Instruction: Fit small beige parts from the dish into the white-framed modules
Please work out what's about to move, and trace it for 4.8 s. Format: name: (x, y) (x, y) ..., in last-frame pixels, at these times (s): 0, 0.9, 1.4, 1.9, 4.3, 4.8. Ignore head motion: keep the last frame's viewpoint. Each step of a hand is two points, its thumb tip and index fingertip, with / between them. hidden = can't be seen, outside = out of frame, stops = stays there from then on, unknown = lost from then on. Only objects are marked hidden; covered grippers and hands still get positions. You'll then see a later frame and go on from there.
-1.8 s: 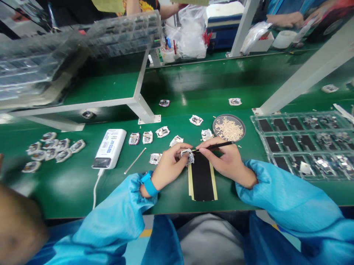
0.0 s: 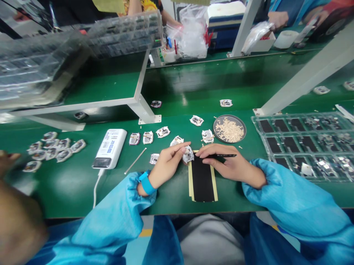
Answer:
black tweezers: (218, 155) (231, 133) (228, 143) (222, 145) hidden (229, 147)
small circuit board with screen: (305, 169) (305, 169) (305, 169) (305, 169) (219, 149) (219, 145)
right hand: (205, 161)/(200, 158) (217, 134)/(217, 133) (211, 149)/(210, 144) (208, 150)/(207, 146) (223, 165)/(218, 143) (221, 159)/(215, 153)

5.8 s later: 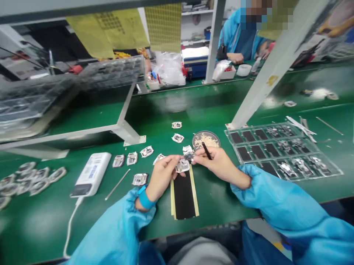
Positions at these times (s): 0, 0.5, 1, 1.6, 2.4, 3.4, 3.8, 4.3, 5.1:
black tweezers: (206, 150) (202, 156) (202, 155) (202, 156) (204, 157) (203, 160) (204, 159) stops
small circuit board with screen: (189, 156) (185, 161) (185, 162) (185, 163) (183, 161) (183, 164) (184, 163) stops
left hand: (181, 156)/(185, 158) (185, 166)/(187, 155) (187, 169)/(187, 155) (188, 169)/(187, 155) (188, 169)/(185, 153) (186, 171)/(187, 157) (189, 170)/(186, 155) stops
right hand: (194, 159)/(195, 158) (191, 163)/(194, 171) (191, 162)/(195, 170) (191, 161)/(197, 170) (193, 162)/(194, 159) (191, 164)/(193, 170) (191, 165)/(194, 168) (192, 164)/(195, 169) (193, 165)/(195, 158)

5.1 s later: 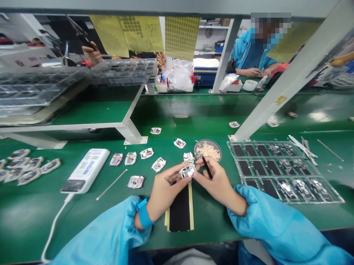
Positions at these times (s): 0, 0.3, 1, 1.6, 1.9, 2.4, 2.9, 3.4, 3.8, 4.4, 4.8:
black tweezers: (206, 166) (205, 168) (202, 167) (201, 170) (200, 166) (199, 164) (206, 165) (198, 174) (197, 169) (209, 161) (204, 174)
left hand: (191, 178)/(189, 163) (191, 178)/(189, 164) (190, 176)/(190, 166) (189, 174)/(190, 166) (186, 172)/(187, 165) (186, 168)/(187, 161) (187, 173)/(190, 165) (186, 176)/(192, 168) (186, 175)/(191, 168) (186, 174)/(188, 167) (188, 176)/(190, 169)
right hand: (194, 173)/(197, 166) (194, 173)/(193, 165) (191, 174)/(190, 165) (190, 172)/(188, 171) (188, 169)/(188, 169) (188, 169)/(187, 165) (198, 165)/(194, 164) (194, 177)/(189, 174) (196, 171)/(194, 171) (202, 161)/(200, 161) (193, 178)/(194, 172)

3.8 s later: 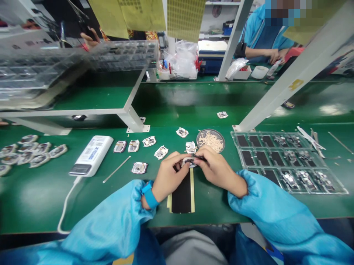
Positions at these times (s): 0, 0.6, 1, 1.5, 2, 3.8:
black tweezers: (199, 157) (211, 150) (206, 162) (206, 160) (205, 158) (210, 155)
white-framed module: (190, 161) (191, 160) (190, 162) (193, 164) (195, 165) (148, 119)
left hand: (188, 162)/(193, 156) (188, 161)/(190, 155) (190, 164)/(192, 157) (189, 161)/(191, 156) (197, 176)/(193, 151) unknown
right hand: (198, 159)/(196, 159) (204, 149)/(202, 150) (195, 166)/(196, 160) (195, 161)/(198, 159) (198, 159)/(200, 160) (205, 156)/(206, 156)

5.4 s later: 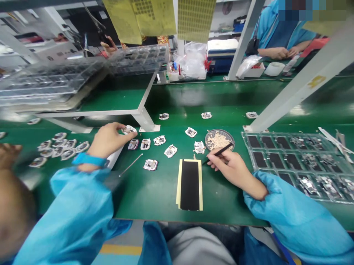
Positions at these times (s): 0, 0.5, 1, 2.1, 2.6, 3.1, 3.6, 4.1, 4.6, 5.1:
black tweezers: (219, 152) (205, 150) (201, 149) (201, 155) (199, 163) (200, 165) (201, 165) (203, 166) (205, 160) (205, 158)
white-framed module: (129, 130) (169, 151) (174, 162) (176, 160) (176, 161) (175, 157) (178, 158) stops
left hand: (141, 131)/(129, 128) (177, 159)/(176, 142) (179, 162)/(180, 159) (179, 162)/(182, 158) (179, 163)/(182, 157) (179, 158)/(181, 152) (181, 160)/(183, 152) (184, 160)/(185, 151) (182, 159)/(184, 151) (181, 157)/(184, 151)
right hand: (209, 157)/(209, 157) (191, 155)/(195, 153) (188, 152)/(194, 152) (187, 158)/(188, 157) (186, 163)/(184, 160) (187, 163)/(184, 158) (189, 163)/(185, 158) (192, 164)/(188, 161) (193, 164)/(192, 160) (193, 162)/(191, 159)

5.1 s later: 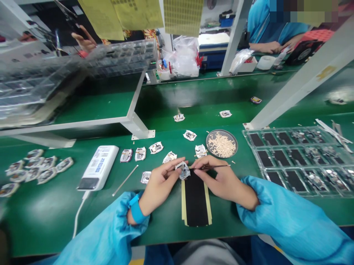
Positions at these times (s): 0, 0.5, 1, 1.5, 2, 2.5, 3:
black tweezers: (210, 166) (213, 160) (217, 151) (294, 143) (333, 180) (298, 151) (223, 154)
white-framed module: (183, 170) (182, 170) (175, 167) (177, 168) (179, 169) (187, 173) (194, 161)
small circuit board with screen: (315, 180) (315, 180) (315, 180) (314, 178) (314, 177) (267, 156) (203, 158)
left hand: (184, 167)/(185, 158) (184, 168)/(183, 157) (181, 168)/(173, 160) (185, 169)/(178, 161) (185, 164)/(179, 159) (197, 162)/(192, 165) (194, 159)/(197, 150)
right hand: (197, 171)/(195, 169) (200, 168)/(201, 166) (206, 155)/(208, 153) (279, 142)/(277, 141) (319, 181)/(319, 175) (278, 154)/(270, 151) (209, 163)/(209, 160)

